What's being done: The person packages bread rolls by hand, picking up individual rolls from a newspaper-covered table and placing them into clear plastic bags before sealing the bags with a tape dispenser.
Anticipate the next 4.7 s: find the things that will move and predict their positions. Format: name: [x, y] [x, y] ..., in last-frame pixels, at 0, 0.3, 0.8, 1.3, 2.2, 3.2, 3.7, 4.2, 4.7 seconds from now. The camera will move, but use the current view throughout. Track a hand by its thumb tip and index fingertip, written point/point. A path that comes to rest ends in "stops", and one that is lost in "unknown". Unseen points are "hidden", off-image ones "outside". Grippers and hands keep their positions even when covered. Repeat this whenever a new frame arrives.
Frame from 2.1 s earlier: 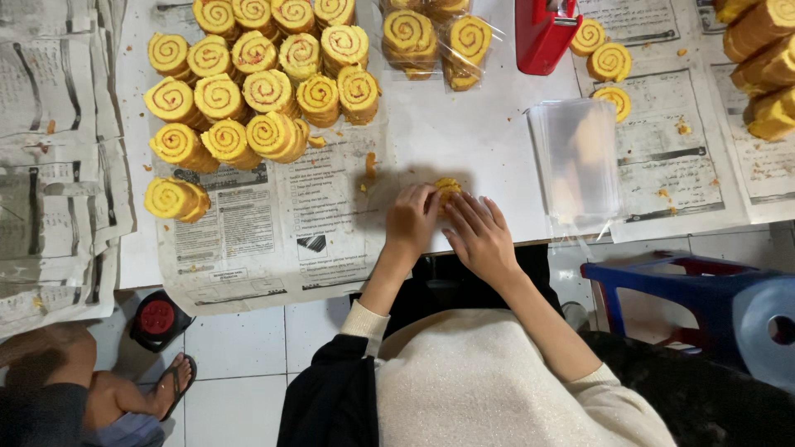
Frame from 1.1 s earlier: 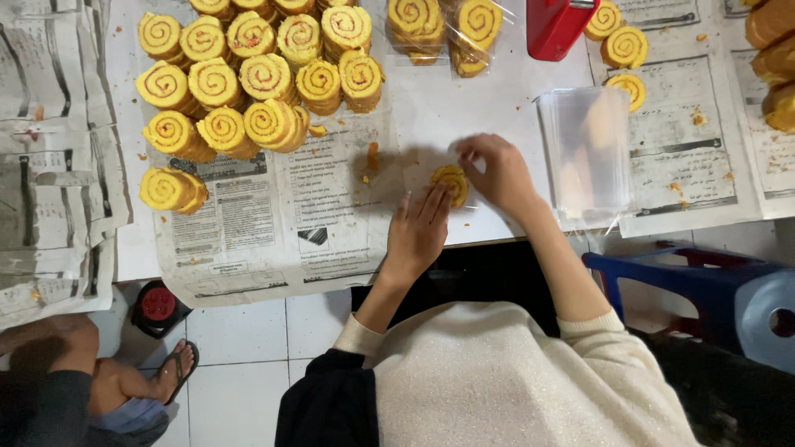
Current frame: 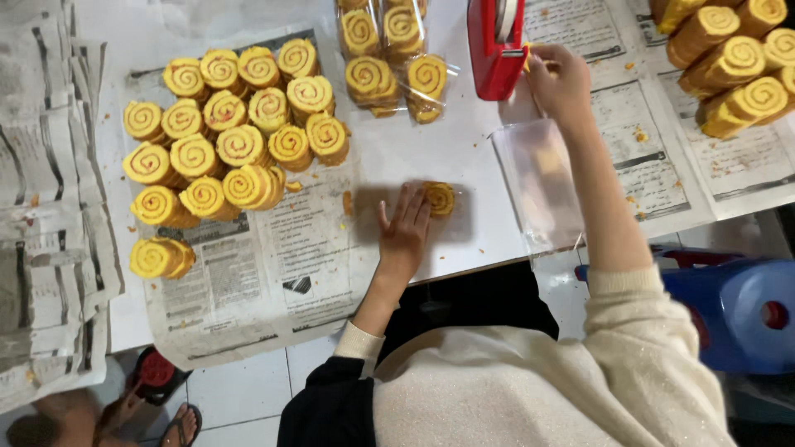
yellow swirl roll slice in clear plastic: [436, 199] [436, 201] [435, 201] [434, 201] [435, 199] [434, 196] [434, 196] [403, 183] [403, 183]
left hand: [420, 221]/[428, 202] [428, 218]/[430, 202] [429, 218]/[429, 204] [427, 220]/[429, 205] [430, 217]/[426, 202] [426, 223]/[437, 208] [431, 230]/[431, 223] [408, 184]/[394, 182] [402, 179]/[388, 175]
right hand: [534, 56]/[526, 51] [513, 43]/[517, 56] [512, 40]/[514, 50] [507, 34]/[516, 34] [512, 75]/[510, 84] [439, 198]/[443, 198] [441, 199]/[441, 182] [424, 152]/[431, 124] [428, 102]/[426, 37]

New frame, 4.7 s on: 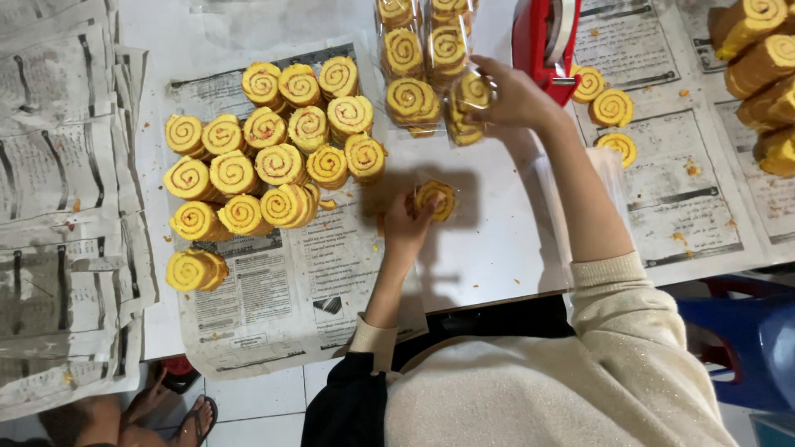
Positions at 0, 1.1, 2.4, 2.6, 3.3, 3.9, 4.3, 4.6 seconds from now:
yellow swirl roll slice in clear plastic: [435, 200] [433, 200] [433, 200] [434, 200] [420, 180] [421, 156] stops
stack of wrapped roll slices: [470, 106] [474, 105] [465, 112] [462, 114] [457, 117] [468, 120] stops
left hand: [437, 198]/[421, 192] [434, 199]/[424, 191] [434, 197]/[422, 190] [434, 197]/[422, 190] [423, 181]/[392, 155] [461, 201]/[441, 172] [492, 219]/[487, 189] [528, 234]/[526, 212]
right hand: [469, 123]/[471, 56] [482, 123]/[483, 63] [462, 134]/[462, 84] [459, 146]/[455, 91] [450, 148]/[441, 73] [490, 199]/[494, 162] [544, 230]/[570, 209] [562, 222]/[561, 217]

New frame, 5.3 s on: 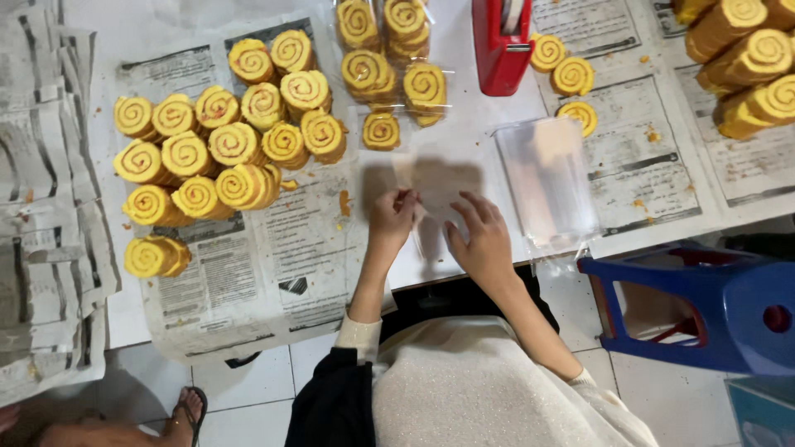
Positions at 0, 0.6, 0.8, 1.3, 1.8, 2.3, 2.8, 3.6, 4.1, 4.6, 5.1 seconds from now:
yellow swirl roll slice: [322, 132] [322, 132] [322, 132] [319, 126] [331, 133] [412, 209] [404, 214] stops
clear plastic bag: [422, 199] [392, 209] [396, 225] [388, 220] [386, 220] [396, 209] [399, 211] [403, 202] [405, 198] [406, 206] [408, 210]
left hand: [412, 192]/[418, 197] [404, 241]/[396, 219] [407, 242]/[395, 227] [401, 246]/[390, 226] [404, 248]/[392, 226] [408, 251]/[396, 224] [414, 263]/[401, 245] [400, 219]/[394, 216] [407, 235]/[410, 222] [406, 233]/[409, 221] [405, 227]/[401, 211]
right hand: [446, 221]/[451, 205] [403, 215]/[403, 196] [344, 179]/[339, 156] [310, 146]/[321, 101] [326, 159]/[333, 111] [405, 232]/[414, 189] [408, 242]/[415, 204] [409, 233]/[405, 222] [426, 175]/[416, 162] [419, 204]/[418, 203] [420, 226]/[414, 217]

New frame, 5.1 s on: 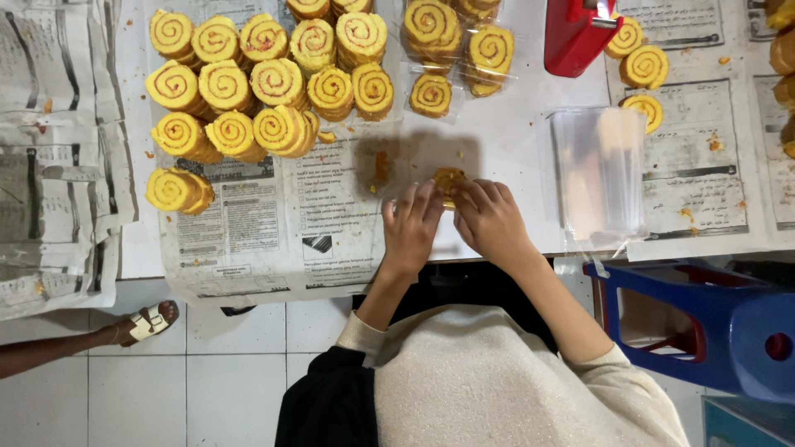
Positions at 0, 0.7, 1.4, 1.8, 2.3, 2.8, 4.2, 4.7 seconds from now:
yellow swirl roll slice: [448, 187] [462, 181] [460, 179] [460, 178] [458, 178] [458, 178] [455, 167] [429, 93]
clear plastic bag: [448, 187] [464, 181] [462, 180] [461, 178] [459, 178] [458, 177] [455, 167] [429, 93]
right hand: [459, 207]/[454, 196] [592, 3]/[605, 23] [597, 33]/[609, 48] [590, 32]/[596, 46] [476, 166]/[471, 167] [465, 185]/[466, 188] [464, 165]/[462, 148] [422, 95]/[431, 99]

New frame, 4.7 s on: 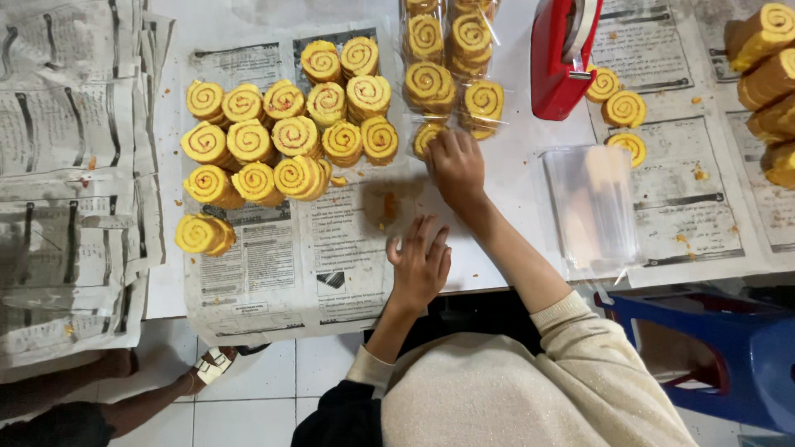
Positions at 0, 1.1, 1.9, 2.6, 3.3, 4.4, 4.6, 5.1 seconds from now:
yellow swirl roll slice: [379, 138] [379, 138] [379, 138] [379, 138] [378, 136] [453, 224] stops
clear plastic bag: hidden [569, 187] [459, 203] [443, 221] [431, 238] [446, 221] stops
left hand: [450, 247]/[448, 228] [448, 243]/[450, 233] [473, 225]/[471, 204] [438, 246]/[428, 228] [444, 262]/[439, 247] [455, 278]/[436, 256] [451, 286]/[436, 264] [445, 262]/[434, 259]
right hand: [424, 142]/[432, 146] [562, 213]/[562, 207] [460, 238]/[467, 216] [466, 222]/[469, 217] [369, 165]/[387, 117] [439, 241]/[463, 210] [439, 243]/[463, 210] [454, 287]/[461, 233]

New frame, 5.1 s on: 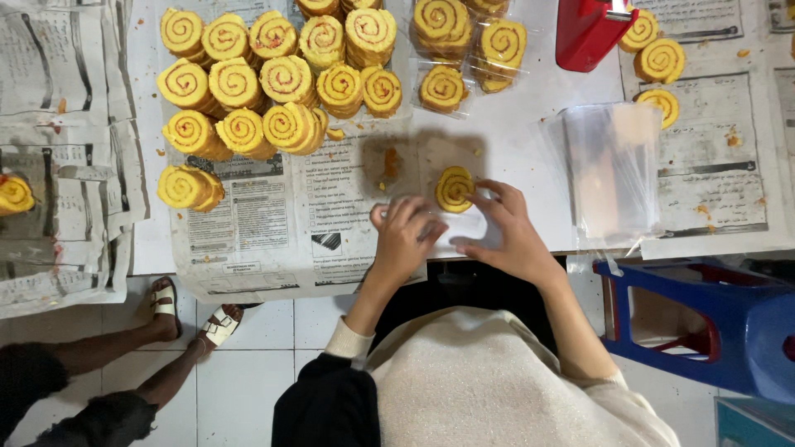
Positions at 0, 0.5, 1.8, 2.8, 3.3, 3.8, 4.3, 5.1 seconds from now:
yellow swirl roll slice: [455, 189] [455, 189] [458, 181] [471, 175] stops
clear plastic bag: [452, 186] [455, 182] [455, 171] [472, 175] [476, 176] [477, 175] [477, 174] [469, 176]
left hand: [447, 226]/[436, 222] [443, 187]/[440, 188] [448, 208]/[460, 186] [457, 199]/[464, 177] [456, 206]/[466, 176] [456, 201]/[466, 178] [455, 201]/[466, 176] [464, 199]/[462, 187]
right hand: [456, 253]/[466, 195] [476, 186]/[481, 172] [468, 165]/[470, 159] [645, 33]/[643, 26] outside/[627, 15] outside [605, 28]/[601, 44] [481, 170]/[481, 175]

